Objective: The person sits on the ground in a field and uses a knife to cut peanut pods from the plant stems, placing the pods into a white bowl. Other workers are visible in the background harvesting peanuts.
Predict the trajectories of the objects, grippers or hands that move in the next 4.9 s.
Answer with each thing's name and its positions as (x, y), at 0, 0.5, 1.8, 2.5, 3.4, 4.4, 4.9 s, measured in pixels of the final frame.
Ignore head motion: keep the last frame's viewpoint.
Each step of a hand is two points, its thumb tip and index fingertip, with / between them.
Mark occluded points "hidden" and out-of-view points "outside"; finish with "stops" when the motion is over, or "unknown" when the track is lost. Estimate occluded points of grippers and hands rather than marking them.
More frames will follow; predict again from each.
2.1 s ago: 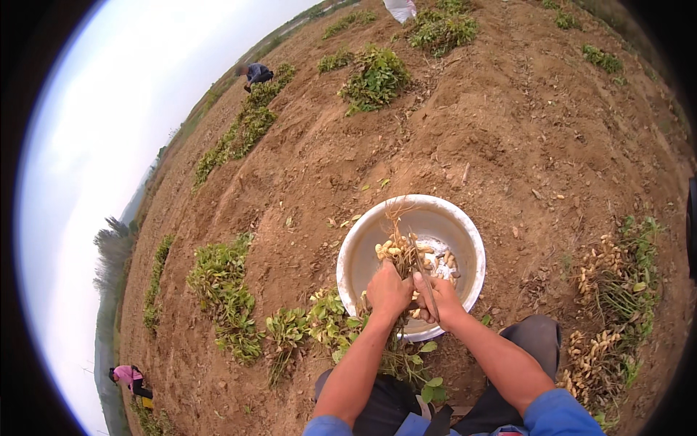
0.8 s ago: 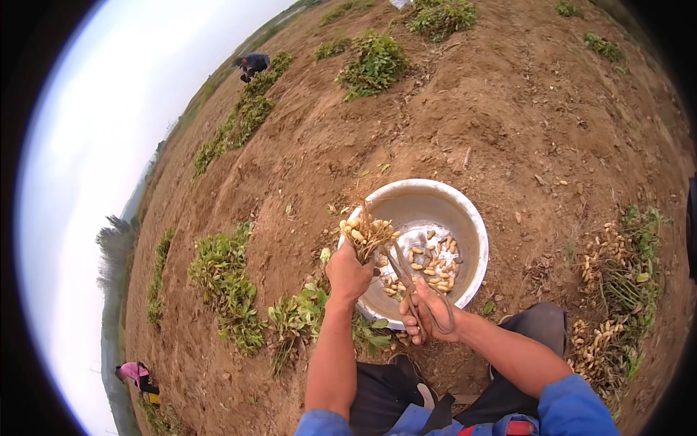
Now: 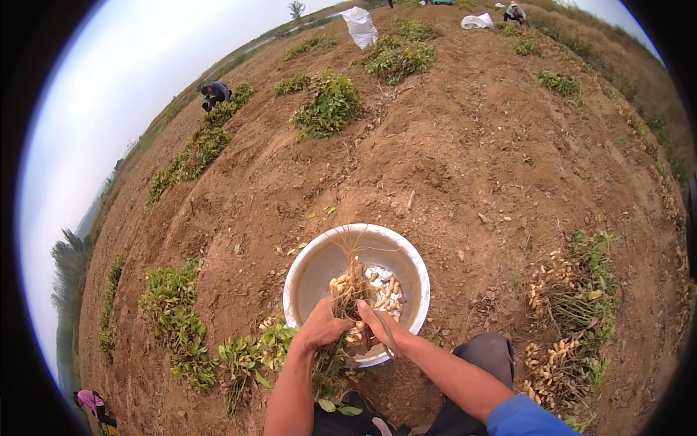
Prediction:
peanut plant bunch with long roots: (340, 327) (341, 329) (344, 335) (339, 330) (318, 331) (312, 335) (320, 330)
left hand: (359, 319)/(361, 304) (358, 306)/(356, 299) (359, 306)/(359, 302) (362, 294)/(356, 286) (367, 304)/(345, 310) (344, 322)/(338, 318) (323, 289)/(324, 285)
right hand: (362, 298)/(358, 331) (354, 315)/(361, 326) (369, 325)/(380, 325) (361, 322)/(372, 325) (361, 317)/(377, 321) (381, 316)/(391, 314) (355, 318)/(359, 340)

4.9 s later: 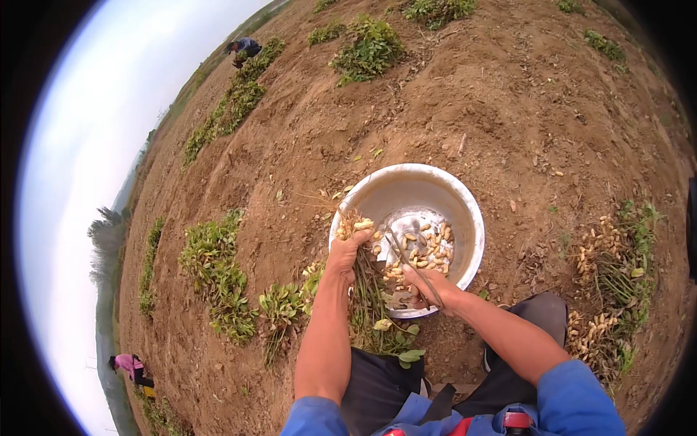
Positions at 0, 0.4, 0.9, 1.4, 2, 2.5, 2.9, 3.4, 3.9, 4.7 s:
metal scissors: (413, 268) (403, 278) (409, 281) (406, 280) (408, 278) (405, 274) (407, 262) (409, 257) (410, 260) (418, 253)
peanut plant bunch with long roots: (366, 278) (372, 275) (371, 271) (372, 268) (379, 267) (382, 265) (386, 264) (387, 271) (377, 280) (372, 278)
left hand: (371, 233)/(371, 228) (377, 234)/(376, 226) (366, 222)/(368, 215) (366, 221)/(367, 213) (374, 220)/(377, 214) (375, 227)/(382, 214) (380, 229)/(388, 218) (384, 232)/(393, 223) (394, 243)/(404, 236) (380, 234)/(384, 235)
right hand: (404, 265)/(406, 290) (397, 275)/(401, 300) (406, 281)/(403, 305) (408, 275)/(399, 309) (403, 281)/(404, 304) (396, 283)/(417, 291) (397, 277)/(421, 281) (399, 276)/(423, 262) (402, 274)/(424, 259) (411, 257)/(410, 272)

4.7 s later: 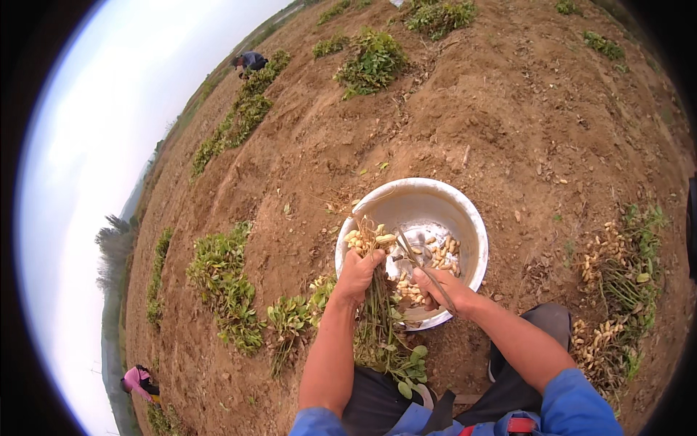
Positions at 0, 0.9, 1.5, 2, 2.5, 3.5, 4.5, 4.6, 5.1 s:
metal scissors: (420, 267) (408, 271) (397, 277) (352, 308) (377, 302) (358, 310) (383, 298) (373, 297) (376, 284)
peanut plant bunch with long roots: (376, 292) (377, 286) (361, 288) (324, 335) (337, 331) (317, 335) (348, 313) (340, 319) (319, 332)
left hand: (384, 249)/(387, 250) (385, 247)/(378, 263) (378, 259)/(371, 265) (326, 295)/(323, 294) (347, 298)/(337, 296) (330, 308)/(325, 288) (351, 280)/(346, 275) (344, 289)/(338, 284) (317, 307)/(307, 306)
right hand: (413, 271)/(413, 285) (401, 298)/(422, 277) (392, 293)/(412, 292) (363, 298)/(358, 329) (386, 296)/(385, 326) (357, 332)/(380, 319) (380, 315)/(399, 316) (376, 325)/(401, 313) (376, 293)/(385, 294)

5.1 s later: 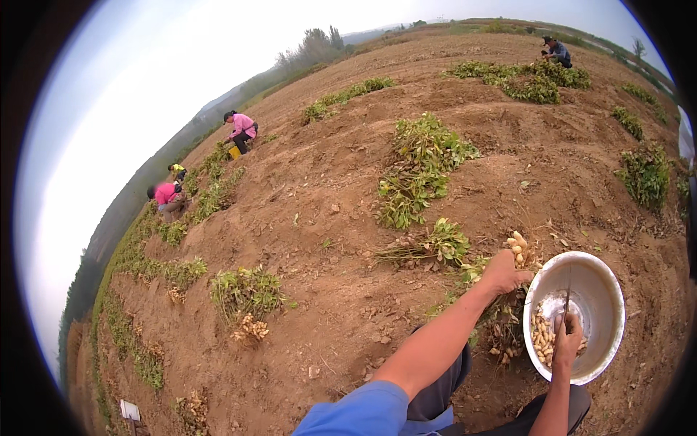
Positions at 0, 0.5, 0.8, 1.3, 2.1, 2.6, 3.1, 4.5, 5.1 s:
metal scissors: (566, 311) (547, 311) (558, 315) (551, 320) (580, 334) (573, 337) (561, 337) (569, 341) (567, 343)
peanut plant bunch with long roots: (503, 289) (509, 321) (520, 323) (544, 329) (523, 309) (536, 301) (551, 300) (561, 315) (553, 323)
left hand: (532, 277)/(517, 265) (535, 255)/(539, 261) (547, 249)/(553, 261) (572, 282)/(568, 282) (559, 256)/(537, 235) (563, 257)/(560, 249) (578, 271)/(574, 263) (578, 311)/(579, 298) (580, 314)/(575, 300)
right hand: (560, 316)/(560, 322) (534, 319)/(537, 307) (527, 323)/(541, 308) (532, 329)/(550, 333) (565, 350)/(581, 356) (563, 349)/(576, 356) (568, 337)/(546, 337) (576, 337)/(556, 327) (567, 333)/(565, 335)

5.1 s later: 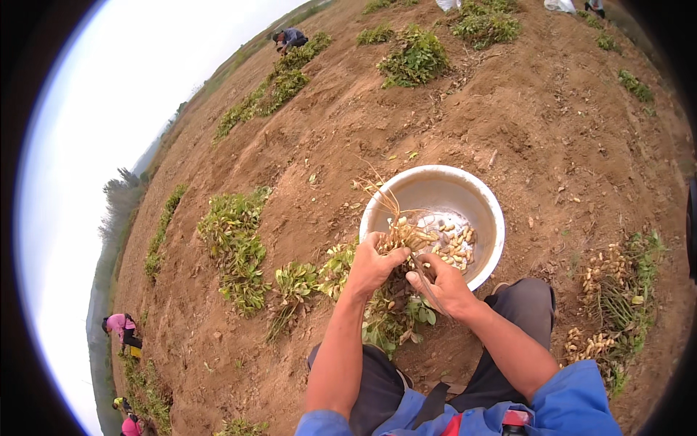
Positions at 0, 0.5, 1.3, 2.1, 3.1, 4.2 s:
metal scissors: (424, 277) (445, 263) (450, 246) (448, 253) (436, 263) (436, 258)
peanut plant bunch with long roots: (392, 278) (417, 265) (427, 263) (421, 270) (403, 269) (409, 273)
left hand: (406, 249)/(397, 238) (439, 234)/(435, 225) (448, 233)/(440, 231) (442, 240)/(438, 237) (412, 239)/(416, 238) (430, 246)/(426, 241)
right hand: (408, 276)/(419, 269) (434, 263)/(441, 253) (449, 251)/(451, 246) (447, 260)/(449, 262) (428, 270)/(422, 265) (432, 267)/(434, 259)

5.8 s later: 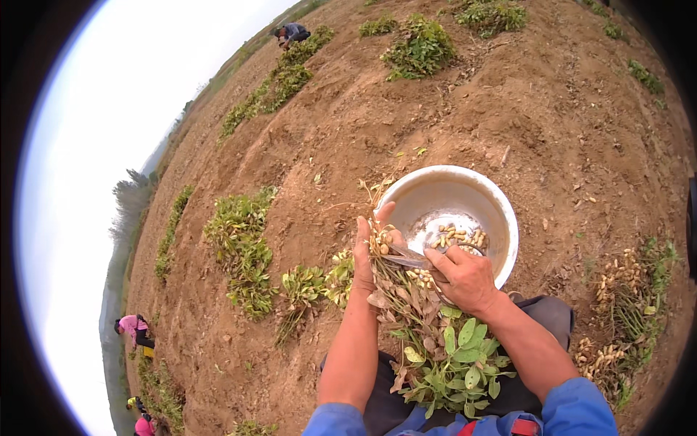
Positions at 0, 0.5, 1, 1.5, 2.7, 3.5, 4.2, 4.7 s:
metal scissors: (419, 261) (431, 268) (435, 267) (446, 244) (443, 262) (476, 239) (499, 246) (484, 243)
peanut plant bunch with long roots: (414, 307) (416, 306) (407, 309) (433, 303) (408, 283) (198, 266) (271, 313) (271, 313)
leafy peanut plant bunch: (341, 278) (341, 278) (341, 278) (341, 278) (341, 278) (341, 278) (362, 290) (340, 312)
left hand: (358, 217)/(395, 206) (377, 214)/(407, 209) (379, 217)/(412, 212) (388, 221)/(396, 222) (383, 235)/(393, 227) (241, 252)/(211, 230) (388, 315)/(395, 306) (377, 335)/(378, 317)
right hand: (435, 271)/(430, 253) (432, 281)/(427, 261) (438, 279)/(424, 279) (446, 266)/(448, 256) (434, 285)/(430, 264) (459, 236)/(463, 236) (482, 244)/(480, 235) (468, 245)/(466, 238)

